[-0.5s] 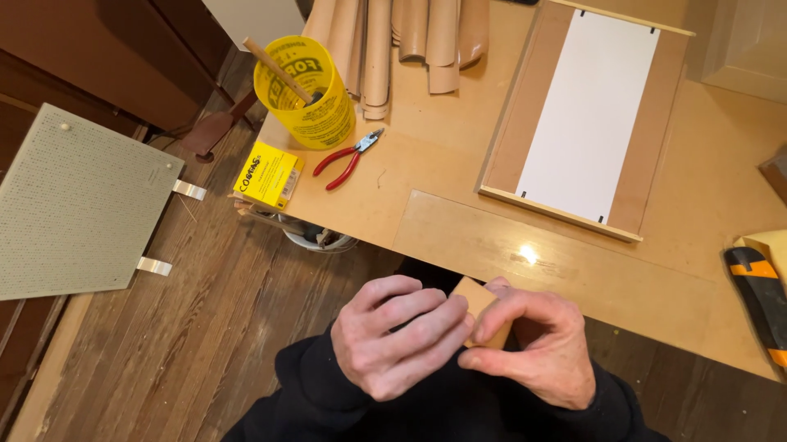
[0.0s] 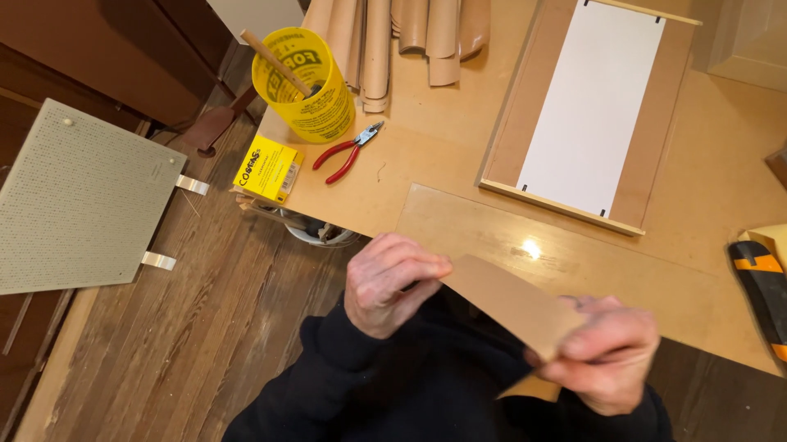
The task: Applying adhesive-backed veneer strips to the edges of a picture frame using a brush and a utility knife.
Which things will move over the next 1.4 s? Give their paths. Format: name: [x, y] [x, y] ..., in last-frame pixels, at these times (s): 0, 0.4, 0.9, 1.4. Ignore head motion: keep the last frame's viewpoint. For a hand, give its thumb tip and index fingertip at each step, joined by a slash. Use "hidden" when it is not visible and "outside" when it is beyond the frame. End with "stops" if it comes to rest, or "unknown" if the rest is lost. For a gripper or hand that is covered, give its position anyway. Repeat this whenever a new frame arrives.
tan veneer strip: [523, 309] [528, 302] [553, 273] [547, 271]
left hand: [440, 279]/[440, 268] [402, 285]/[398, 274] [405, 270]/[409, 263] [451, 264]/[451, 254]
right hand: [550, 373]/[571, 353] [650, 358]/[656, 340] [656, 260]/[663, 256] [633, 278]/[632, 298]

